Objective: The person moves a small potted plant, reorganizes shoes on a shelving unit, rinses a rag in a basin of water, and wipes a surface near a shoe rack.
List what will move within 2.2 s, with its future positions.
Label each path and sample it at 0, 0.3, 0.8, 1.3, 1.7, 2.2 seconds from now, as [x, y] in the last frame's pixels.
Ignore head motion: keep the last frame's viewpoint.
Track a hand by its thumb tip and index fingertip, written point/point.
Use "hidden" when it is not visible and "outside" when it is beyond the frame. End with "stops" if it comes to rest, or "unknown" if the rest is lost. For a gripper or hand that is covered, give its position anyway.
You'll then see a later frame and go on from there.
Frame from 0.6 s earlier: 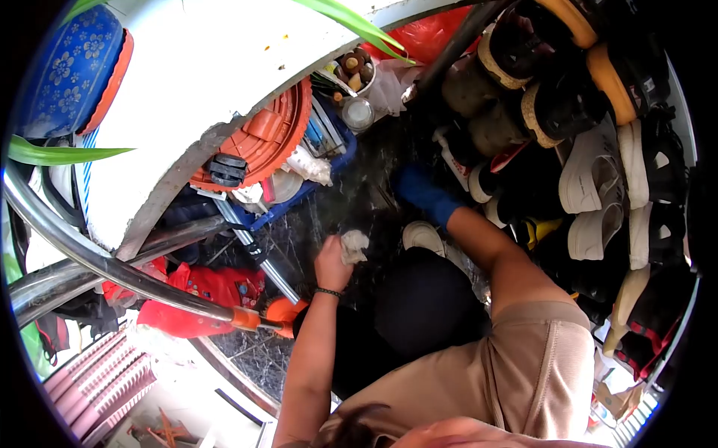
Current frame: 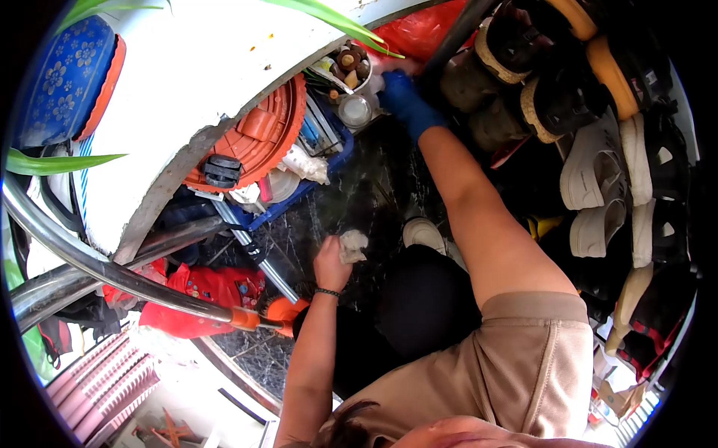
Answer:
white wiping rag: [378, 84] [395, 141] hidden hidden hidden [398, 131]
right hand: [382, 80]/[387, 67] [392, 138]/[391, 146] [369, 52]/[374, 47] [389, 98]/[386, 97] [374, 63]/[371, 57] [400, 125]/[394, 130]

